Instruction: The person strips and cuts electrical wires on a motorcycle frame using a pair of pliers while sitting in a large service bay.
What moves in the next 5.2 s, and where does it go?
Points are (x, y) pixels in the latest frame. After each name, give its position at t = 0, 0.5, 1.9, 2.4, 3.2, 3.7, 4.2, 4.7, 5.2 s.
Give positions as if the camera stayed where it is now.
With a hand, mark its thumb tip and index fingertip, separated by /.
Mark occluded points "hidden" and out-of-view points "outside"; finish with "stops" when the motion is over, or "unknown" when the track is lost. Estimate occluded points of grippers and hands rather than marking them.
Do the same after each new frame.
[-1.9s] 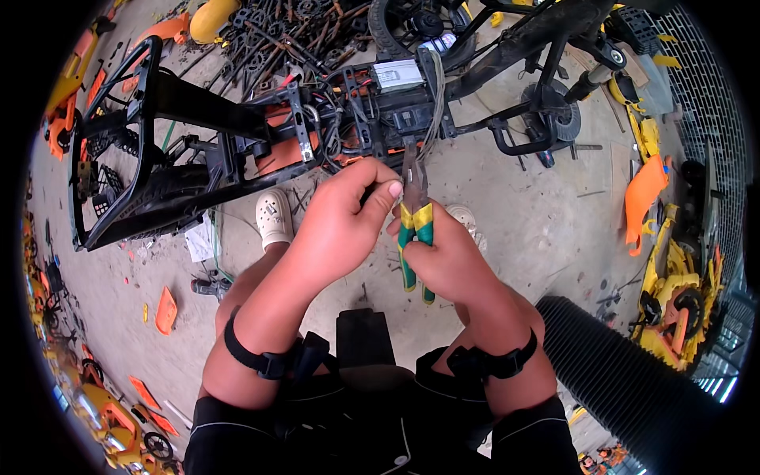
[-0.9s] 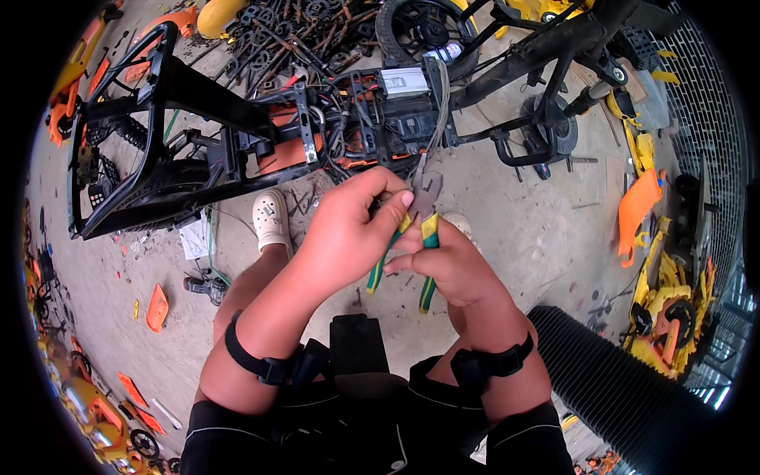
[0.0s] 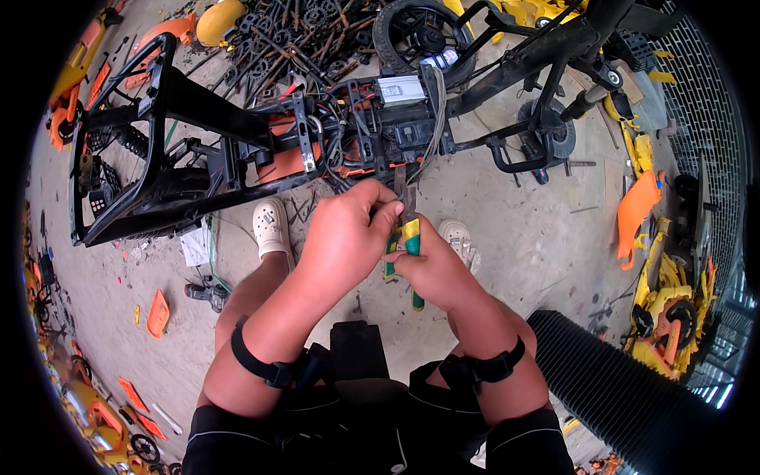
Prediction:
green and yellow handled pliers: (406, 232) (414, 229) (414, 220) (533, 206) (428, 248) (427, 249) (421, 245) (418, 259) (416, 268)
thin dark cable with red inner wire: (400, 204) (409, 205) (405, 196) (373, 184) (423, 216) (416, 220) (409, 216) (402, 236) (395, 246)
left hand: (395, 208)/(386, 208) (405, 210)/(395, 210) (404, 202)/(392, 202) (369, 193)/(358, 200) (417, 226)/(417, 221) (415, 228)/(412, 229) (409, 224)/(400, 231) (401, 243)/(390, 252) (394, 251)/(385, 261)
right hand: (395, 255)/(390, 224) (396, 254)/(391, 226) (397, 242)/(388, 211) (505, 218)/(512, 191) (413, 277)/(413, 231) (419, 275)/(415, 243) (402, 264)/(409, 250) (405, 286)/(400, 261) (403, 295)/(398, 267)

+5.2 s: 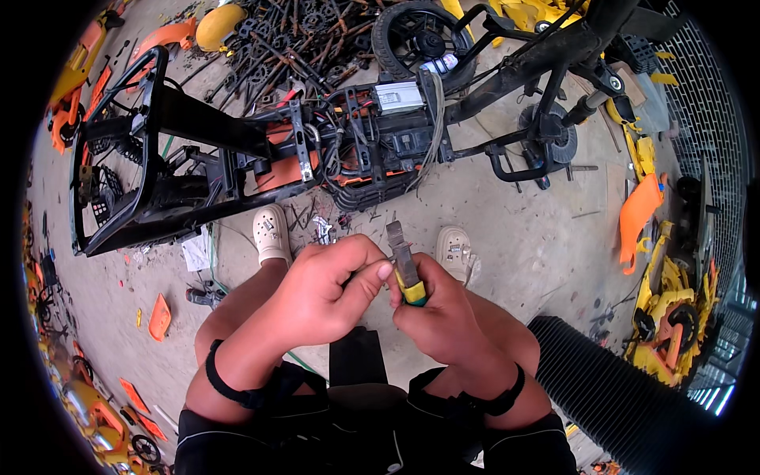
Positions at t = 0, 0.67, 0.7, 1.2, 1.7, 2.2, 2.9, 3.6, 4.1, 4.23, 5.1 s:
green and yellow handled pliers: (410, 281) (412, 285) (412, 285) (410, 289) (598, 267) (419, 287) (418, 281) (416, 303) (406, 362) (403, 368) (431, 317)
thin dark cable with red inner wire: (388, 261) (377, 272) (378, 273) (371, 281) (297, 262) (393, 251) (411, 257) (403, 297) (391, 357) (388, 364) (385, 317)
left hand: (386, 267)/(377, 277) (377, 285)/(366, 290) (376, 284)/(365, 290) (367, 293)/(357, 296) (289, 272)/(288, 278) (387, 263)/(381, 266) (407, 269)/(399, 267) (407, 303)/(400, 302) (388, 364)/(385, 359) (385, 371)/(380, 366) (386, 327)/(384, 320)
right hand: (397, 309)/(392, 281) (406, 310)/(400, 283) (409, 307)/(403, 280) (407, 309)/(403, 285) (547, 264)/(546, 250) (413, 312)/(396, 282) (414, 307)/(406, 267) (393, 319)/(395, 299) (382, 381)/(385, 368) (380, 389)/(386, 377) (415, 328)/(406, 304)

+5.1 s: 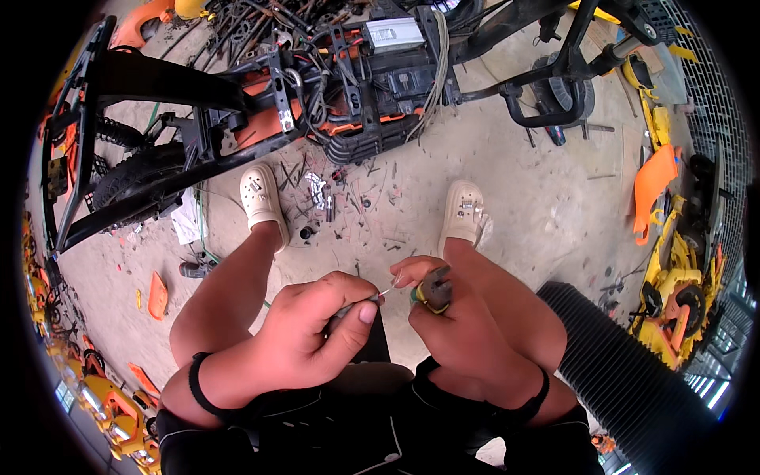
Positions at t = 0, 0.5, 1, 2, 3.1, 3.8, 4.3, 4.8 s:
green and yellow handled pliers: (433, 293) (407, 284) (408, 277) (410, 271) (418, 270) (422, 305) (426, 310) (461, 287)
thin dark cable with red inner wire: (372, 298) (380, 277) (390, 271) (393, 266) (404, 275) (405, 310) (406, 316) (393, 317)
left hand: (373, 312)/(371, 302) (384, 286)/(382, 281) (390, 283)/(385, 280) (393, 278)/(385, 274) (400, 291)/(394, 286) (398, 328)/(395, 318) (396, 335)/(394, 326) (381, 331)/(376, 326)
right hand: (414, 307)/(402, 276) (389, 310)/(384, 284) (387, 299)/(385, 279) (379, 284)/(381, 259) (390, 285)/(395, 252) (389, 320)/(391, 284) (386, 324)/(400, 291) (416, 297)/(435, 269)

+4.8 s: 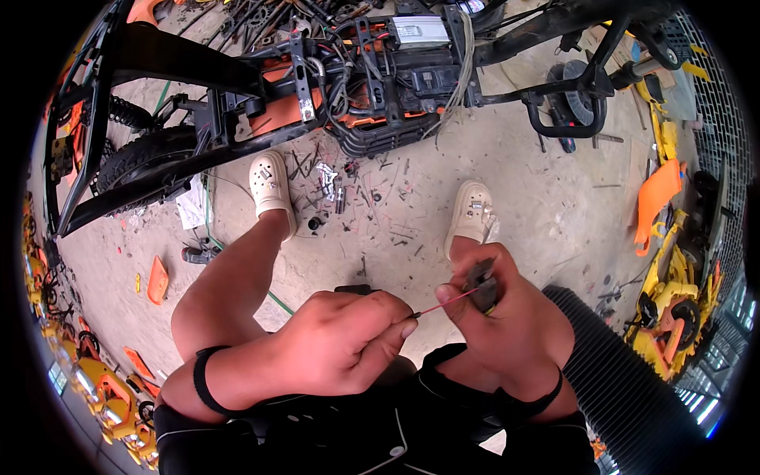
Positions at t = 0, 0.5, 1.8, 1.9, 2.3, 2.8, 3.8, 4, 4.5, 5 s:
green and yellow handled pliers: (482, 289) (555, 243) (418, 212) (409, 201) (398, 184) (419, 170) (468, 161) (458, 160) (465, 161) (415, 170)
thin dark cable with red inner wire: (417, 315) (297, 235) (356, 147) (353, 139) (366, 130) (382, 119) hidden hidden (377, 113) (366, 125)
left hand: (407, 328)/(403, 324) (292, 243)/(290, 247) (373, 155)/(376, 171) (366, 148)/(371, 161) (365, 149)/(374, 150) (392, 126)/(391, 137) (434, 132)/(423, 129) (403, 135)/(393, 129) (390, 121)/(389, 138) (383, 127)/(380, 135)
right hand: (438, 295)/(458, 269) (540, 224)/(549, 213) (395, 255)/(386, 197) (387, 251)/(379, 211) (381, 220)/(391, 218) (402, 209)/(400, 187) (461, 193)/(475, 165) (432, 203)/(436, 184) (442, 188)/(437, 178) (399, 214)/(398, 189)

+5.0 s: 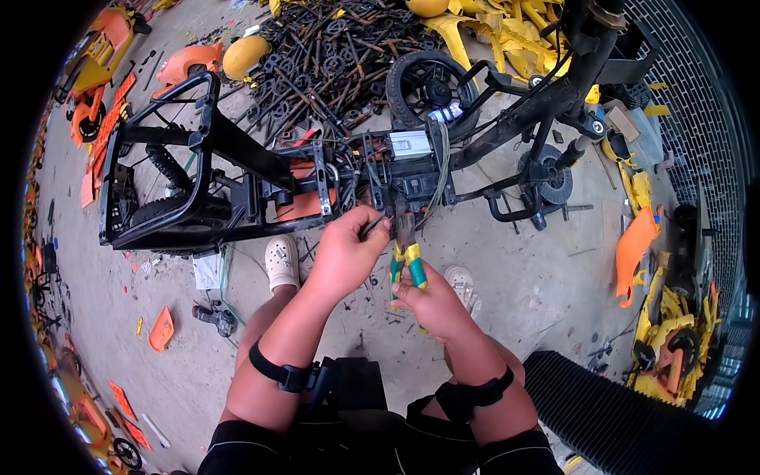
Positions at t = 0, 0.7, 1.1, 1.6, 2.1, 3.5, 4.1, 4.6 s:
green and yellow handled pliers: (406, 254) (406, 254) (405, 255) (417, 252) (435, 242) (396, 256) (390, 260) (416, 244)
right hand: (395, 284)/(394, 268) (396, 284)/(401, 269) (388, 288)/(395, 272) (410, 274)/(424, 258) (420, 270)/(427, 258) (388, 291)/(388, 266) (386, 290)/(391, 275) (405, 271)/(411, 255)

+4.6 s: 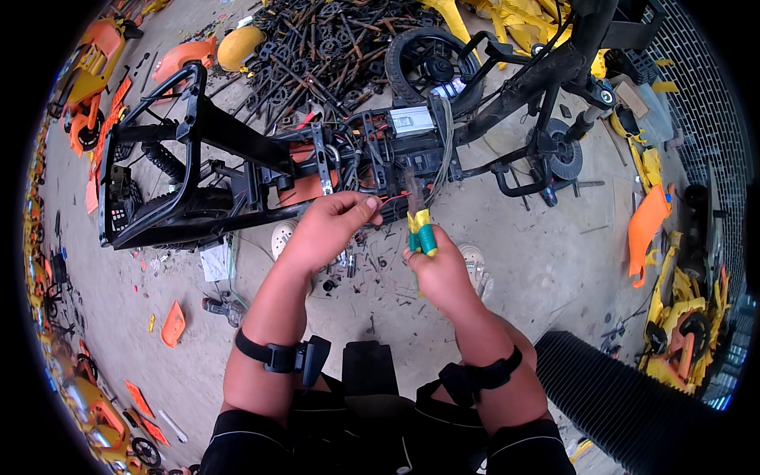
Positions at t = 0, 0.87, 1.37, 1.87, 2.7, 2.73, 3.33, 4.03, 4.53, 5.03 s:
green and yellow handled pliers: (419, 222) (406, 224) (396, 232) (397, 231) (401, 214) (403, 212) (436, 220) (448, 217) (440, 240) (428, 244)
thin dark cable with red inner wire: (381, 201) (370, 203) (368, 210) (369, 205) (366, 182) (367, 183) (364, 203) (355, 186) (359, 187) (371, 199)
left hand: (377, 206)/(379, 206) (376, 207)/(374, 212) (374, 217)/(369, 216) (377, 210)/(371, 214) (374, 187)/(369, 191) (375, 189)/(369, 192) (374, 206)/(374, 213) (361, 190)/(369, 209) (366, 187)/(374, 202) (381, 203)/(383, 212)
right hand: (409, 251)/(416, 234) (397, 257)/(398, 239) (398, 265)/(402, 235) (386, 264)/(393, 246) (391, 241)/(391, 233) (397, 236)/(401, 226) (421, 249)/(427, 239) (430, 246)/(431, 234) (431, 268)/(418, 249) (422, 284)/(409, 254)

